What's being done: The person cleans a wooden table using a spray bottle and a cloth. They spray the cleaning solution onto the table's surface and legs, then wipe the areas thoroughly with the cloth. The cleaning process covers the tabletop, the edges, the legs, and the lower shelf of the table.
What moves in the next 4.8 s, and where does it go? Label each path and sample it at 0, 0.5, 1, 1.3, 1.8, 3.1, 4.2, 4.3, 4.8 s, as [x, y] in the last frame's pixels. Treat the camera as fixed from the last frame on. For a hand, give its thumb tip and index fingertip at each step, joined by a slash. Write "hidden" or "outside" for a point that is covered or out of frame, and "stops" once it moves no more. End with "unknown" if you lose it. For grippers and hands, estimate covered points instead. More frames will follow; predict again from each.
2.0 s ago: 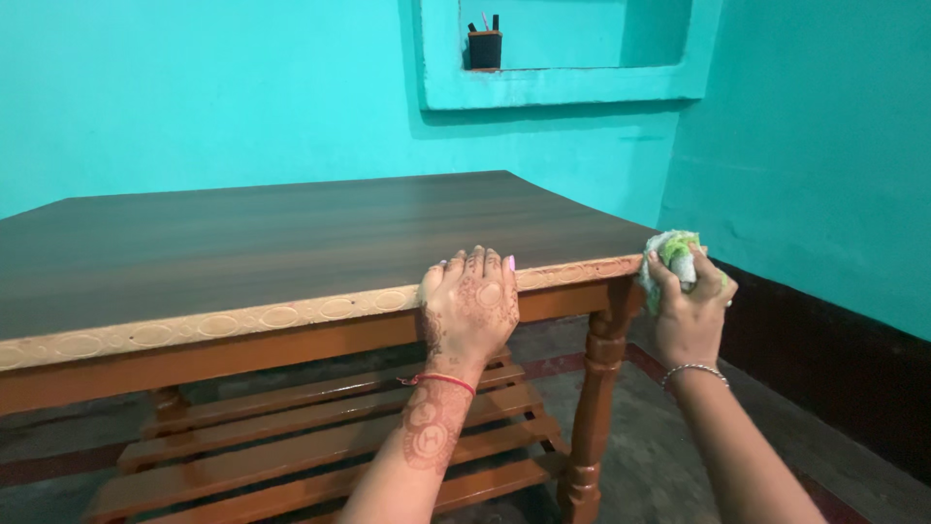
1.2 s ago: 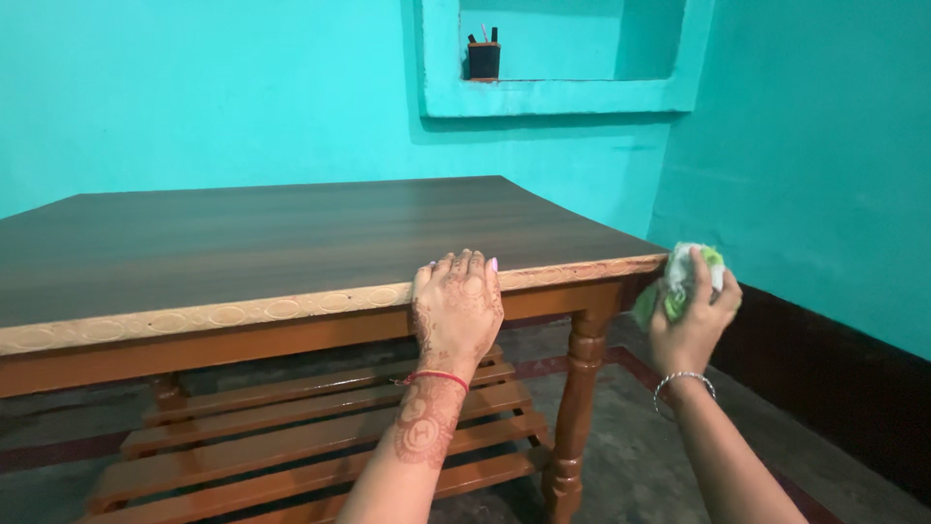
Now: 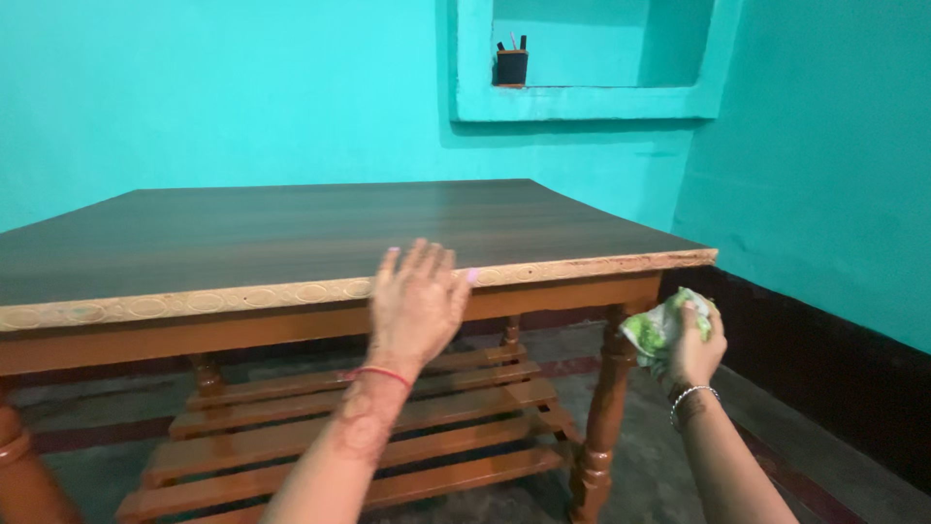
green and white cloth: [665, 326] [644, 289] [665, 285] [642, 289] [593, 294] [484, 302] [379, 316] [369, 316] [360, 361]
left hand: [468, 277]/[446, 252] [429, 268]/[409, 255] [438, 268]/[409, 257] [437, 268]/[409, 258] [438, 270]/[413, 256] [257, 287]/[244, 268] [248, 289]/[230, 267] [254, 294]/[231, 268] [248, 325]/[231, 281]
right hand: [689, 306]/[694, 300] [659, 272]/[692, 265] [639, 286]/[674, 270] [612, 296]/[652, 272] [565, 290]/[606, 277] [450, 301]/[482, 291] [345, 337]/[367, 306] [337, 343]/[354, 305] [382, 344]/[379, 322]

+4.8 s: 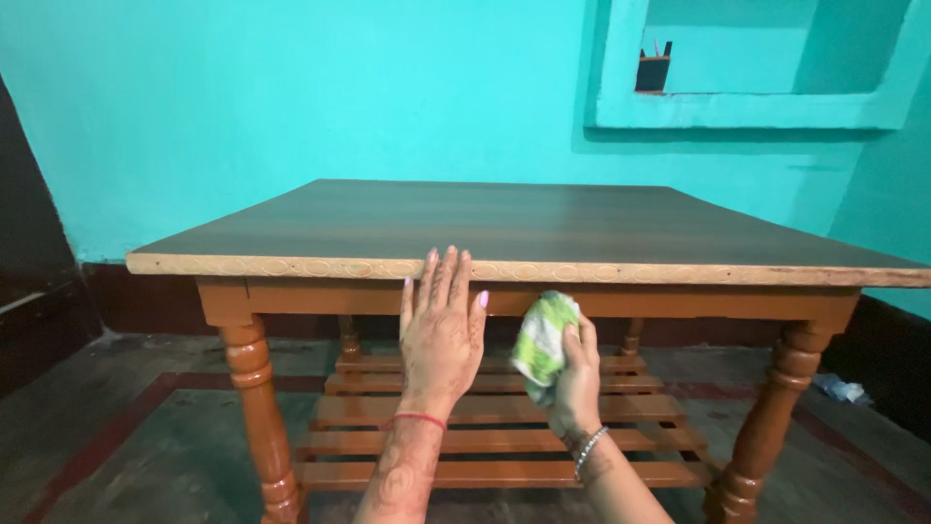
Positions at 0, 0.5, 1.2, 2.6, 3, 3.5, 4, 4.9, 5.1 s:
green and white cloth: [544, 344] [530, 362] [515, 362] [529, 302] [529, 303] [513, 301] [472, 300] [428, 300] [418, 301]
left hand: [481, 295]/[463, 255] [524, 377]/[515, 356] [499, 369]/[486, 334] [571, 346]/[579, 326] [554, 335]/[567, 324] [529, 325]/[553, 305] [484, 317]/[511, 305] [439, 321]/[467, 305] [442, 327]/[463, 312]
right hand: [568, 330]/[561, 310] [567, 351]/[569, 315] [546, 365]/[546, 344] [578, 249]/[566, 255] [577, 250]/[567, 253] [577, 250]/[568, 253] [578, 251]/[567, 254] [532, 233]/[547, 240] [450, 282]/[472, 243]

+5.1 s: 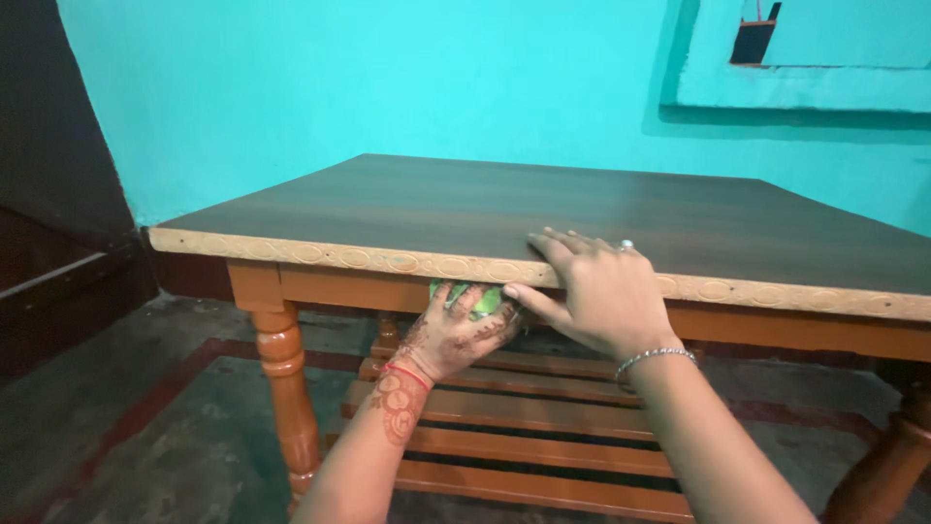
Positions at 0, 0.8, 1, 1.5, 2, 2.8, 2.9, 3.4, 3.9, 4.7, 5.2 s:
green and white cloth: [471, 300] [438, 301] [421, 296] [359, 289] [305, 286] [269, 280] [266, 281] [229, 279] [224, 287] [262, 299] [270, 303]
left hand: [495, 331]/[521, 317] [448, 323]/[480, 311] [427, 318]/[462, 307] [377, 314]/[408, 297] [323, 313]/[355, 293] [308, 300]/[311, 270] [305, 295]/[303, 269] [275, 285]/[268, 266] [238, 280]/[208, 261] [295, 316]/[278, 282] [300, 335]/[300, 295]
right hand: [513, 288]/[541, 241] [536, 266]/[544, 253] [520, 269]/[554, 261] [402, 261]/[443, 233] [383, 248]/[444, 251] [354, 255]/[412, 249] [349, 254]/[411, 248] [346, 253]/[408, 247] [350, 250]/[412, 250] [357, 249]/[416, 242] [359, 248]/[418, 244]

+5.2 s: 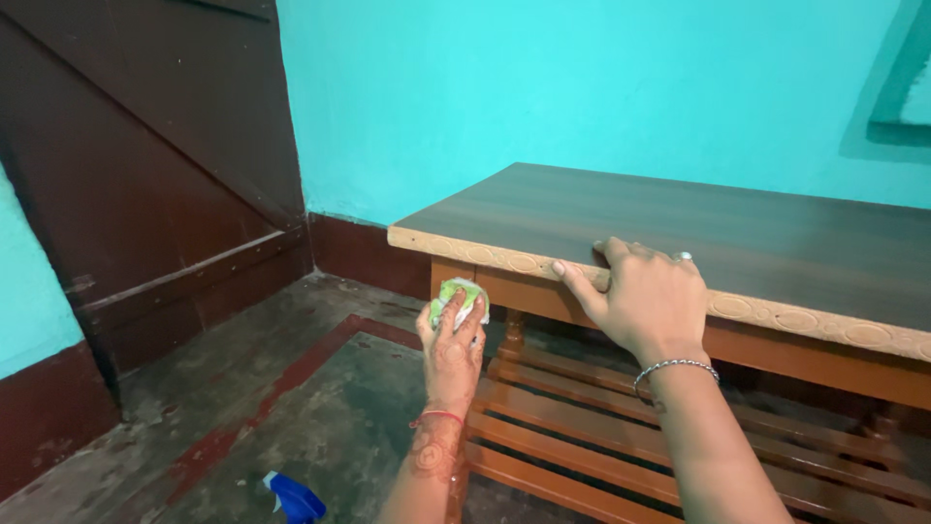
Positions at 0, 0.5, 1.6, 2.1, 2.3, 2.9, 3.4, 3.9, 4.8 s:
green and white cloth: [457, 304] [422, 329] [512, 332] [553, 347] [571, 350] [632, 366] [709, 388] [765, 414] [758, 397]
left hand: [476, 335]/[483, 301] [433, 323]/[413, 299] [486, 311]/[491, 303] [530, 323]/[531, 311] [547, 327]/[549, 313] [607, 342]/[602, 325] [680, 360]/[676, 346] [719, 382]/[734, 368] [753, 390]/[725, 330]
right hand: [559, 267]/[606, 267] [554, 266]/[600, 263] [570, 272]/[601, 261] [624, 299]/[624, 259] [682, 306]/[679, 267] [834, 337]/[834, 298] outside [837, 413]/[773, 391] [828, 388]/[771, 352]

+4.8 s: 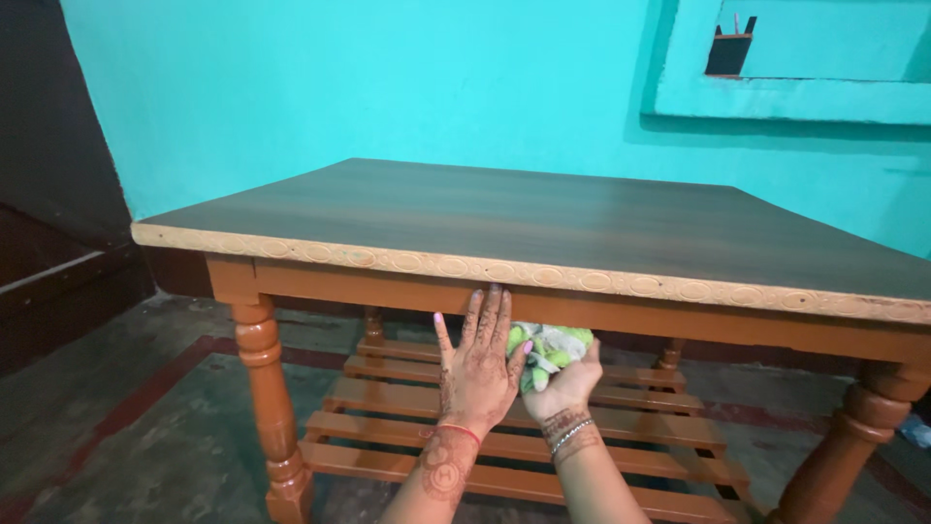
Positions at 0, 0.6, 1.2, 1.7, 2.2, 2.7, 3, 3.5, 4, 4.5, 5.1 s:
green and white cloth: [545, 351] [571, 351] [628, 358] [676, 366] [719, 370] [763, 377] [787, 381] [844, 387] [881, 395] [916, 346] [906, 360]
left hand: [528, 345]/[503, 294] [524, 346]/[504, 296] [583, 366]/[579, 312] [619, 314]/[658, 275] [678, 339]/[660, 273] [781, 336]/[765, 268] [781, 332]/[762, 271] [770, 322]/[762, 275] [789, 323]/[761, 269] [803, 321]/[758, 273] [792, 320]/[754, 272]
right hand: [594, 334]/[553, 310] [607, 331]/[584, 323] [671, 341]/[643, 326] [720, 344]/[695, 332] [764, 357]/[739, 335] [804, 367]/[779, 346] [837, 372]/[806, 350] [900, 377]/[869, 358] outside/[899, 362] [893, 336]/outside [867, 393]/[917, 346]

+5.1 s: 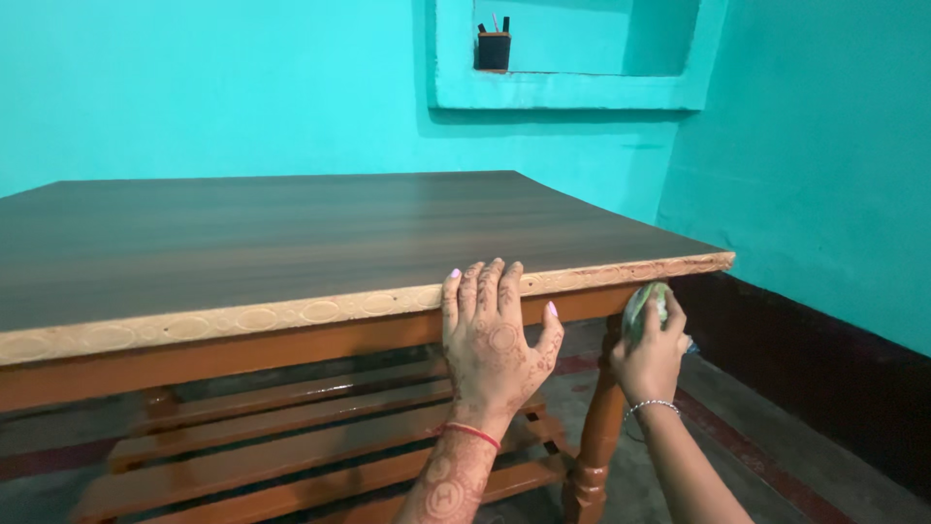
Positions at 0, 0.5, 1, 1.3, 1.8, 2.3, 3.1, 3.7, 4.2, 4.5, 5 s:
green and white cloth: [644, 307] [653, 293] [645, 322] [620, 354] [570, 388] [652, 344] [629, 349] [650, 355] [680, 354] [665, 347] [636, 349]
left hand: [548, 305]/[513, 264] [547, 311]/[513, 263] [545, 314]/[511, 266] [547, 327]/[514, 259] [522, 336]/[520, 260] [546, 297]/[508, 268] [547, 299]/[512, 268] [544, 296]/[510, 265] [535, 298]/[503, 268] [532, 296]/[498, 267] [542, 296]/[509, 265]
right hand: [625, 340]/[649, 294] [636, 299]/[664, 273] [619, 347]/[646, 297] [604, 377]/[624, 333] [568, 384]/[586, 348] [646, 344]/[676, 311] [595, 364]/[595, 349] [620, 385]/[617, 370] [659, 390]/[647, 372] [668, 342]/[679, 311] [637, 333]/[640, 320]

